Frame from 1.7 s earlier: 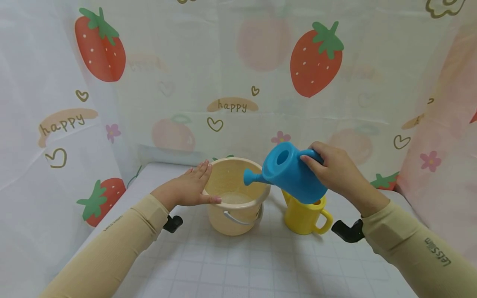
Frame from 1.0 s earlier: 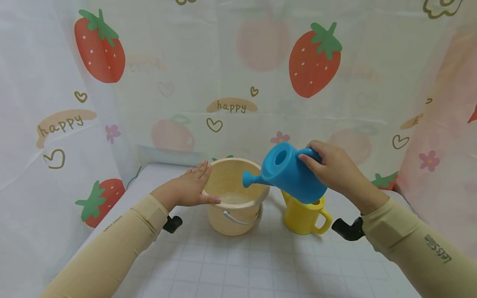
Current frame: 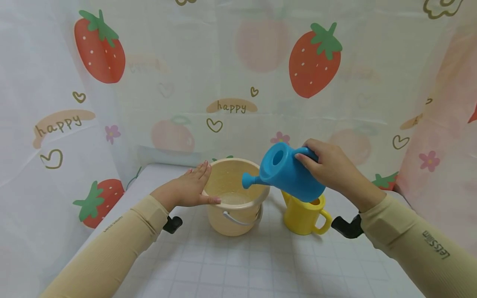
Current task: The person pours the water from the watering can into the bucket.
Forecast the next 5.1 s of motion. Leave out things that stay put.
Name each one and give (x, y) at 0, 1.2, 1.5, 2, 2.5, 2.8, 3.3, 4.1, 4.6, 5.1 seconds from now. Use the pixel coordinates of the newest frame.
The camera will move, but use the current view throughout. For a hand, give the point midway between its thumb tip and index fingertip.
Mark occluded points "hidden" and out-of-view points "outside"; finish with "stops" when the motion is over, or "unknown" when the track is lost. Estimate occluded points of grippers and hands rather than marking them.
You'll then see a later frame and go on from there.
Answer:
blue watering can: (291, 171) (289, 170) (289, 170) (288, 170) (288, 169) (287, 168) (288, 167) (283, 163) stops
right hand: (290, 156) (286, 156) (285, 157) (283, 158) (281, 159) (280, 158) (280, 157) (276, 154) (271, 152) (272, 155)

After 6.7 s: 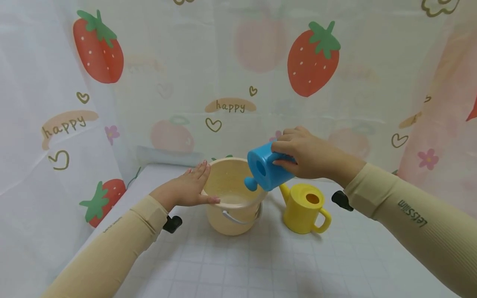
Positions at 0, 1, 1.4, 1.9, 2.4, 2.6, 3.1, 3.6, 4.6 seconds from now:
blue watering can: (273, 165) (274, 163) (278, 163) (286, 166) (293, 168) (295, 170) (296, 175) (300, 175) (364, 192)
right hand: (269, 163) (271, 163) (276, 161) (283, 157) (295, 155) (298, 155) (308, 162) (317, 162) (380, 191)

